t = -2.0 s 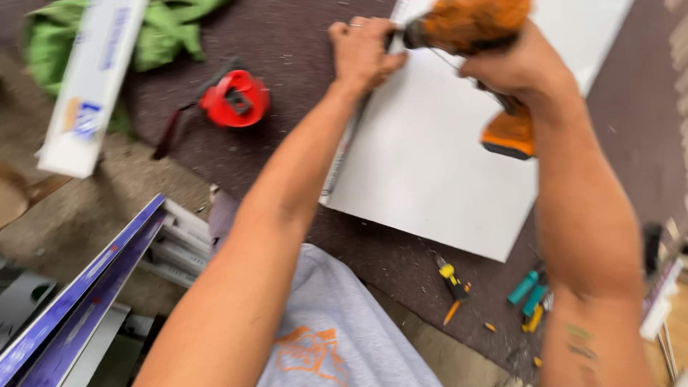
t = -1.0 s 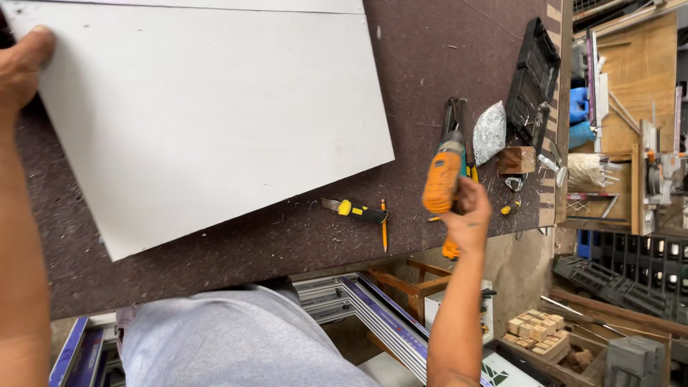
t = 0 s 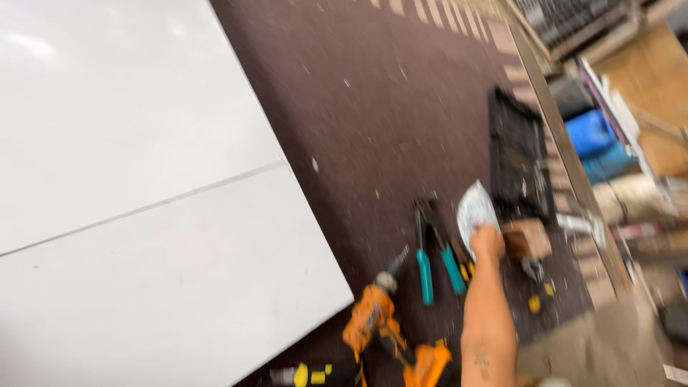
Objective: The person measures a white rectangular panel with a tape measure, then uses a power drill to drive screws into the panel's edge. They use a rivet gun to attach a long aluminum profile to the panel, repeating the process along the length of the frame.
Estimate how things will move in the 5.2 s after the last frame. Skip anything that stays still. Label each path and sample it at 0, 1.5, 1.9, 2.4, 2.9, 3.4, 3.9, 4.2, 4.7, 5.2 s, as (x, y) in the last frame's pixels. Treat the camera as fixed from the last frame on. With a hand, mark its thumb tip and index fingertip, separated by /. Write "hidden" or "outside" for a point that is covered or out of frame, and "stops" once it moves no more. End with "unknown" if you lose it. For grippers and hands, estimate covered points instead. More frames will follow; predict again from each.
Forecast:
teal-handled rivet gun: (434, 253) (434, 253) (434, 253) (434, 253) (434, 253) (434, 253) (434, 253) (434, 253) (434, 253) (448, 238)
small bunch of rivets: hidden (272, 360) (263, 364) hidden hidden hidden (284, 372) stops
single blind rivet: hidden hidden (282, 338) outside outside outside outside hidden hidden hidden
left hand: (503, 258)/(494, 256) outside outside outside outside outside outside outside outside outside
right hand: (473, 222)/(472, 218) (265, 355)/(261, 355) (258, 349)/(257, 343) outside outside outside outside outside (224, 313)/(230, 305) (441, 277)/(453, 274)

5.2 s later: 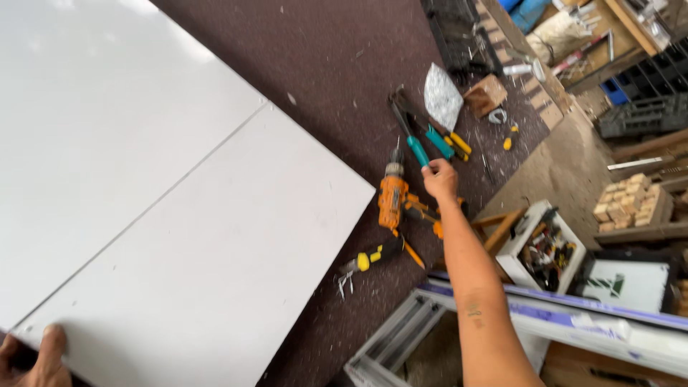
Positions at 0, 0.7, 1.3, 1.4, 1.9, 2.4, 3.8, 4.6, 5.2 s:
teal-handled rivet gun: (417, 131) (460, 122) (145, 297) (118, 298) (93, 305) (76, 305) (72, 330) (55, 347) (35, 374)
left hand: (60, 326)/(48, 323) (87, 311)/(58, 316) (62, 296)/(37, 293) (59, 297)/(35, 294) (60, 291)/(40, 286) (57, 290)/(30, 286) (61, 301)/(99, 281) (43, 280)/(107, 260) (42, 280)/(109, 259)
right hand: (422, 167)/(430, 161) (453, 155)/(455, 153) (114, 300)/(120, 257) (81, 303)/(85, 261) (70, 304)/(67, 266) (64, 313)/(56, 253) (169, 324)/(181, 316) (152, 337)/(170, 330) (130, 350)/(149, 344)

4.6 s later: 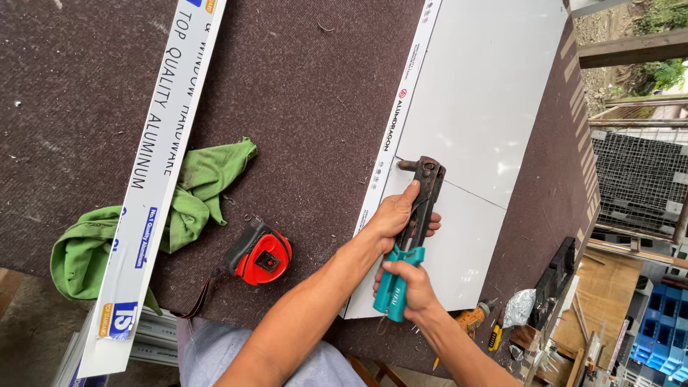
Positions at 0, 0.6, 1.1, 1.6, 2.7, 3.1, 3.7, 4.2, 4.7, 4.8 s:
orange cordless drill: (471, 324) (471, 324) (471, 324) (471, 324) (471, 324) (471, 324) (459, 314) (504, 352) (461, 383) (464, 386)
teal-handled rivet gun: (413, 231) (406, 236) (409, 236) (422, 247) (368, 195) stops
left hand: (414, 181)/(428, 207) (410, 177)/(422, 203) (405, 173)/(420, 200) (430, 193)/(433, 212) (394, 158)/(396, 130) (378, 155)/(377, 138) (370, 129)/(357, 122) (378, 187)/(384, 169) (369, 288)/(353, 267) (368, 289)/(352, 270)
right hand: (390, 263)/(382, 264) (392, 261)/(374, 258) (418, 260)/(393, 250) (385, 278)/(376, 256) (406, 327)/(406, 317) (430, 322)/(431, 317) (439, 324)/(473, 307) (479, 341)/(496, 335) outside/(445, 371) outside/(448, 368)

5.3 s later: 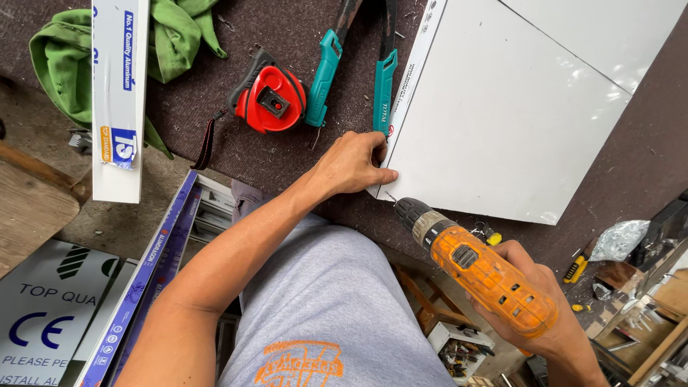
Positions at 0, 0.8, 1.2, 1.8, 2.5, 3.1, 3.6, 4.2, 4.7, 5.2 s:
orange cordless drill: (486, 277) (464, 275) (463, 270) (437, 248) (575, 317) (583, 277) (568, 266) stops
teal-handled rivet gun: (358, 45) (358, 45) (358, 45) (358, 45) (358, 45) (358, 45) (358, 45) (358, 45) outside (368, 22)
single blind rivet: hidden hidden hidden hidden hidden hidden hidden (507, 237) (305, 215) (165, 146)
left hand: (394, 176)/(379, 163) (396, 170)/(384, 160) (395, 167)/(385, 162) (393, 164)/(385, 164) (374, 178)/(361, 157) (298, 155)/(284, 142) (458, 266)/(457, 247) (489, 243)/(497, 234) (314, 228)/(306, 197) (152, 134)/(142, 99)
right hand: (467, 295)/(480, 265) (462, 289)/(472, 255) (466, 289)/(478, 254) (445, 267)/(456, 236) (519, 326)/(557, 305) (532, 269)/(568, 266) (589, 239)/(597, 239) (548, 248)/(556, 240) (406, 30)/outside (417, 32)/outside

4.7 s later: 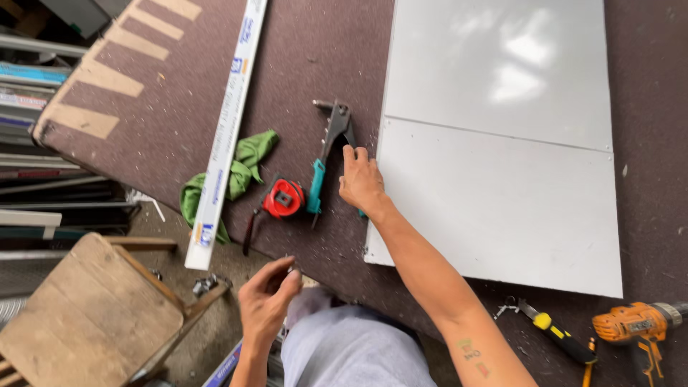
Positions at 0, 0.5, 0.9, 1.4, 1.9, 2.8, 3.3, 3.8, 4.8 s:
teal-handled rivet gun: (335, 156) (334, 185) (385, 291) (407, 315) (433, 310) outside outside outside outside
single blind rivet: (290, 270) (243, 261) (363, 183) (423, 232) (430, 240) hidden hidden hidden hidden
left hand: (295, 276)/(292, 261) (237, 253)/(237, 241) (340, 169)/(348, 166) (415, 222)/(422, 216) (449, 310)/(431, 221) (405, 324)/(425, 328) (403, 317)/(417, 327) (412, 322)/(423, 334) (410, 320)/(420, 332)
right hand: (345, 181)/(348, 150) (338, 178)/(345, 160) (417, 295)/(396, 261) (446, 323)/(418, 314) (439, 335)/(428, 329) outside outside outside outside

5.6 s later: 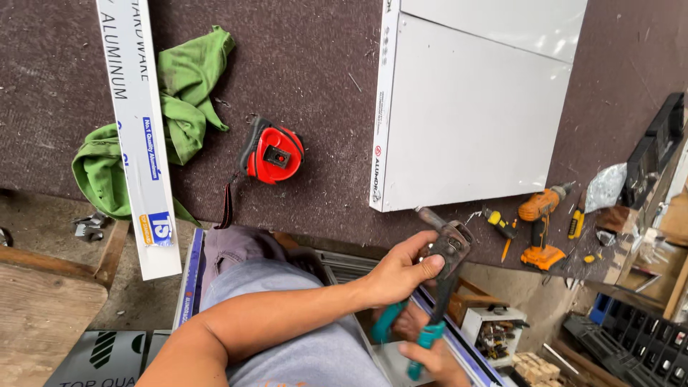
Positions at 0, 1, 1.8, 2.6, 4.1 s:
orange cordless drill: (540, 215) (538, 214) (629, 185) outside outside
teal-handled rivet gun: (428, 290) (200, 8) (267, 28) stops
left hand: (439, 260)/(446, 242) outside outside outside outside
right hand: (404, 349)/(396, 308) (511, 235)/(536, 219) (579, 200)/(585, 183) (480, 22)/(482, 5) (482, 1)/outside

